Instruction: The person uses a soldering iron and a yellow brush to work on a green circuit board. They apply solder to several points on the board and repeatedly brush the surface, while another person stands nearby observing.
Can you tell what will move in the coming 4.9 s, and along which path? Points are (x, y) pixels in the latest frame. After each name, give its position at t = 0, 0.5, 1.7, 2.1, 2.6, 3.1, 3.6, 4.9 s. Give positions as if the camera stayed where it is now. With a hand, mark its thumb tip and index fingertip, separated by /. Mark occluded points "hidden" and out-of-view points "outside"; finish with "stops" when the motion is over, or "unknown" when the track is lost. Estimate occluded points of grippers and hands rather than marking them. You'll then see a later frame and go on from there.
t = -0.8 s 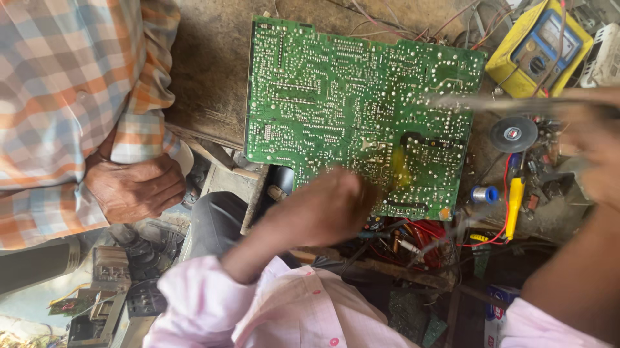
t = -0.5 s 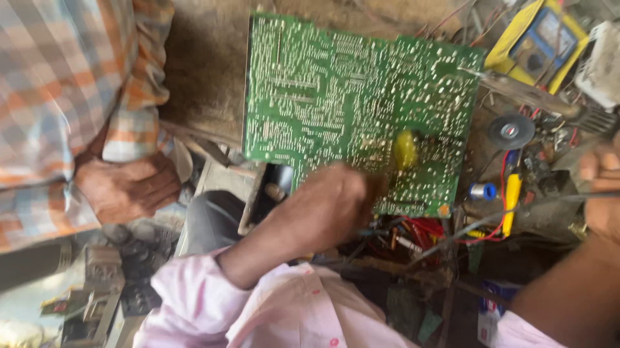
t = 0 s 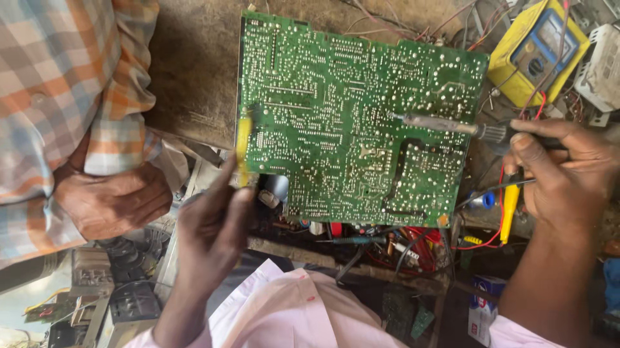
soldering iron: (484, 131) (472, 129) (474, 125) (471, 125) (476, 110) (475, 105) (475, 108) (494, 131)
yellow brush: (242, 166) (214, 171) (212, 162) (214, 161) (211, 149) (213, 147) (216, 152) (370, 162)
left hand: (250, 195)/(238, 157) (229, 194)/(205, 157) (231, 180)/(203, 144) (233, 178)/(205, 142) (234, 167)/(200, 131) (237, 165)/(203, 130) (235, 167)/(202, 134) (358, 193)/(372, 142)
right hand: (517, 135)/(523, 124) (506, 133)/(510, 124) (510, 130)/(514, 125) (503, 127)/(506, 118) (510, 110)/(517, 98) (509, 102)/(515, 93) (504, 108)/(506, 92) (537, 144)/(542, 131)

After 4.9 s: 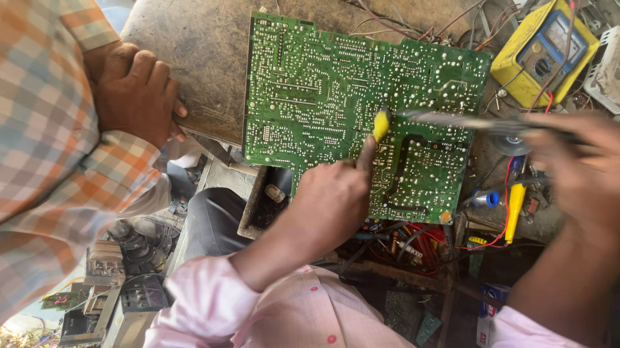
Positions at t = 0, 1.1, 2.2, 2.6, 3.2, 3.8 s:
soldering iron: (494, 126) (471, 132) (472, 113) (476, 103) (476, 100) (473, 109)
yellow brush: (370, 155) (237, 152) (240, 156) (242, 156) (245, 158) (343, 141)
left hand: (358, 184)/(372, 135) (248, 166)/(225, 131) (248, 168)/(237, 139) (249, 168)/(239, 139) (252, 169)/(240, 139) (342, 179)/(340, 131)
right hand: (536, 138)/(541, 125) (504, 138)/(506, 129) (500, 116)/(504, 102) (505, 103)/(508, 88) (505, 98)/(506, 82) (500, 112)/(503, 94)

